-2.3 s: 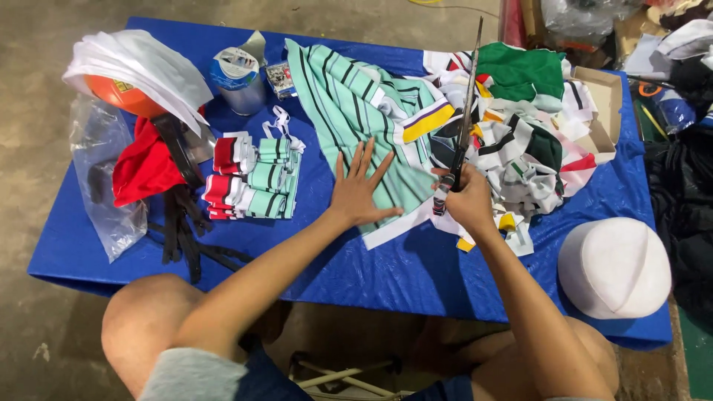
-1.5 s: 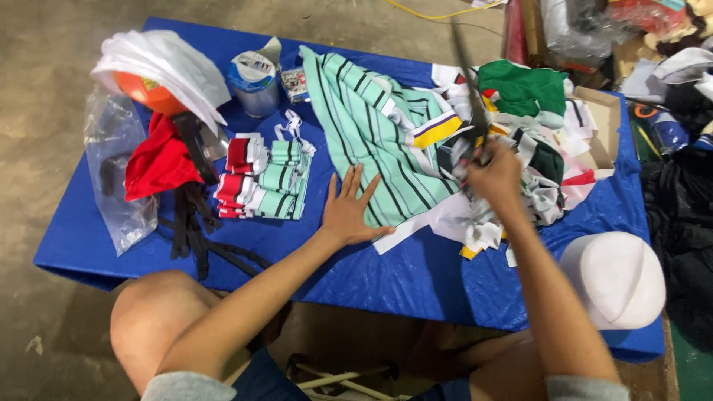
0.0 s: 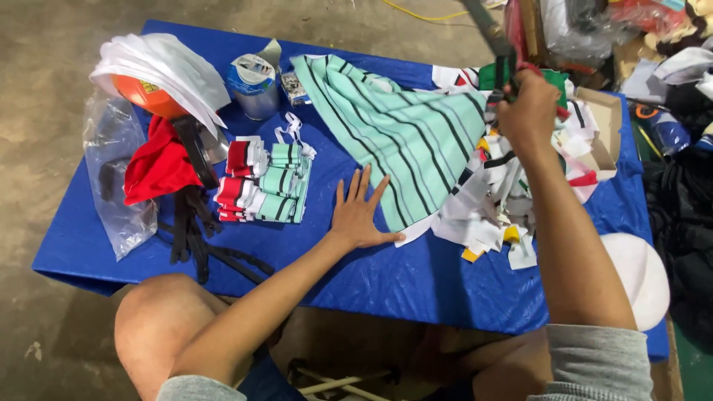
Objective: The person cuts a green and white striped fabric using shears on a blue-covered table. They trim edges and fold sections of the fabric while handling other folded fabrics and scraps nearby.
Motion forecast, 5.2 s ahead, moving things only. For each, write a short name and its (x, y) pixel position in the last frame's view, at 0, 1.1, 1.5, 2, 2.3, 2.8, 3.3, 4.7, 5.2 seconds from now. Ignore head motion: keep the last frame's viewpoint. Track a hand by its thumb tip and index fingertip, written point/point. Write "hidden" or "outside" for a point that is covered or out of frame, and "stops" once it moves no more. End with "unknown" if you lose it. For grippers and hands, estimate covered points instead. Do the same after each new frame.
large black shears: (501, 47) (413, 200) (401, 216) (404, 195) (418, 205) (428, 218) stops
mint green striped fabric: (396, 139) (387, 126) (387, 114) (386, 115) (383, 119) (383, 122) (383, 121) (378, 124) (385, 125)
left hand: (405, 238)/(388, 174) (380, 186)/(375, 187) (355, 129)/(343, 118) (376, 128)/(361, 112) (371, 165)/(356, 140) (391, 193)/(375, 175) (393, 196)/(372, 175) stops
right hand: (513, 103)/(509, 95) (419, 218)/(412, 241) (423, 230)/(399, 265) (430, 207)/(401, 242) (451, 210)/(428, 238) (454, 272)/(437, 261) (449, 242)/(455, 263) (451, 231)/(454, 256) (445, 232)/(445, 247)

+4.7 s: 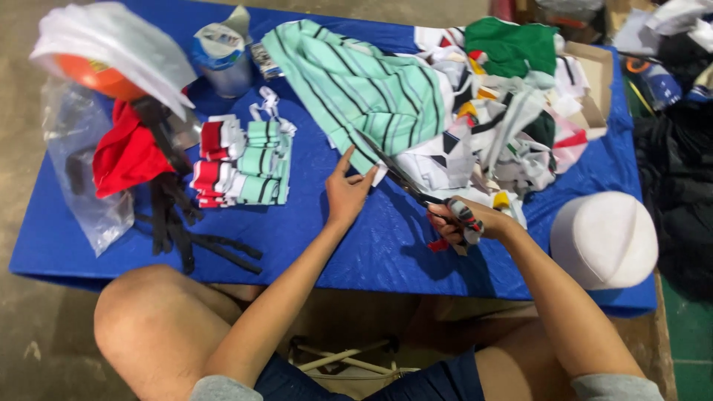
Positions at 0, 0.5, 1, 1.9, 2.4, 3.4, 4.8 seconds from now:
right hand: (440, 202)/(444, 226) (435, 202)/(435, 218) (470, 213)/(435, 219) (432, 214)/(439, 226) (441, 210)/(443, 228) (440, 212)/(439, 227) (444, 236)/(441, 226)

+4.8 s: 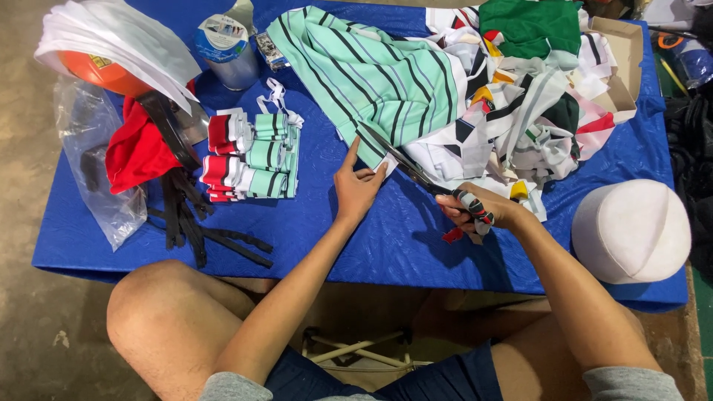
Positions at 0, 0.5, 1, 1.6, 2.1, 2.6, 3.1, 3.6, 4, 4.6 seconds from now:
large black shears: (423, 180) (424, 180) (424, 180) (424, 179) (424, 180) (467, 184) (470, 117) (430, 131) (399, 139) (410, 141)
mint green striped fabric: (370, 80) (370, 80) (369, 79) (369, 78) (370, 77) (370, 76) (375, 85) (370, 91) (378, 85) (373, 100)
left hand: (384, 166)/(356, 138) (385, 167)/(356, 138) (386, 166)/(357, 136) (385, 167)/(357, 139) (387, 166)/(358, 138) (354, 145)/(337, 128) (447, 203)/(442, 162) (359, 162)/(346, 123) (368, 173)/(364, 169) (359, 184)/(339, 187)
right hand: (456, 228)/(453, 219) (461, 199)/(456, 211) (465, 214)/(454, 214) (452, 210)/(450, 224) (457, 219)/(451, 215) (490, 202)/(517, 222) (446, 150)/(457, 168) (420, 164)/(414, 170) (390, 180)/(394, 182) (408, 183)/(416, 192)

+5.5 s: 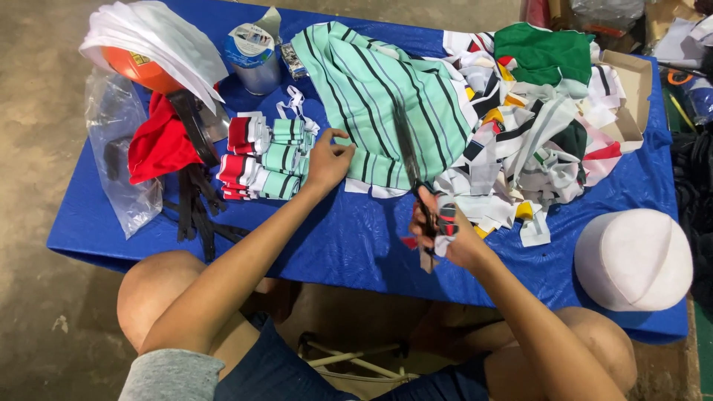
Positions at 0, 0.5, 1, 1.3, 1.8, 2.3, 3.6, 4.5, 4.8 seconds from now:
large black shears: (417, 184) (407, 198) (387, 219) (388, 215) (396, 214) (399, 213) (505, 144) stops
mint green striped fabric: (384, 109) (387, 101) (386, 98) (386, 97) (386, 97) (385, 96) (374, 98) outside outside
left hand: (352, 147)/(348, 139) (344, 134)/(334, 109) (347, 145)/(336, 130) (348, 139)/(337, 116) (367, 159)/(362, 139) (328, 127)/(325, 116) (337, 144)/(325, 139) outside unknown
right hand: (418, 185)/(420, 214) (425, 204)/(412, 242) (415, 223)/(407, 267) (413, 213)/(403, 257) (412, 214)/(400, 251) (432, 210)/(432, 243) (429, 147)/(437, 151) (477, 91)/(489, 94) (489, 34)/(488, 30)

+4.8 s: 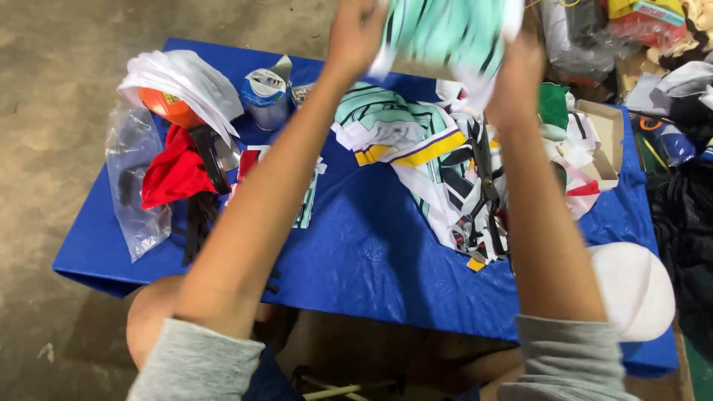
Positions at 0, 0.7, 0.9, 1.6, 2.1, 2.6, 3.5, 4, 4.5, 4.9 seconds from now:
large black shears: (488, 189) (488, 189) (488, 189) (488, 189) (493, 204) (485, 199) (464, 214) (441, 198) (436, 213) (379, 282)
mint green striped fabric: (440, 33) (409, 136) (407, 149) (407, 145) (408, 149) (408, 149) (408, 149) (403, 148) (404, 148) (410, 149)
right hand: (478, 86)/(477, 83) (460, 179)/(465, 183) (460, 191)/(467, 192) (482, 229)/(502, 215) (481, 230)/(499, 236) (494, 221)/(500, 237) (518, 184)/(485, 217) (478, 198)/(438, 211) (455, 212)/(436, 243) (417, 284)/(403, 324)

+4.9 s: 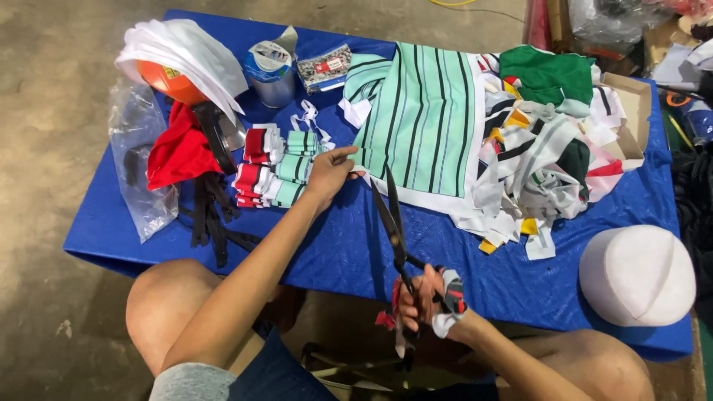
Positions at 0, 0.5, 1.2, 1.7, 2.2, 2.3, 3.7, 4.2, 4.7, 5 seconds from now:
large black shears: (399, 251) (400, 242) (393, 228) (394, 223) stops
left hand: (352, 161)/(359, 149) (369, 171)/(366, 153) (361, 184)/(360, 164) (362, 183)/(361, 162) (364, 186)/(363, 164) (364, 188)/(363, 165) (368, 180)/(369, 175) (375, 186)/(372, 176) stops
right hand: (426, 262)/(411, 301) (411, 263)/(408, 290) (384, 255)/(398, 283) (390, 246)/(413, 277) (402, 247)/(400, 273) (402, 249)/(399, 270) (388, 252)/(389, 276) (393, 255)/(392, 277) stops

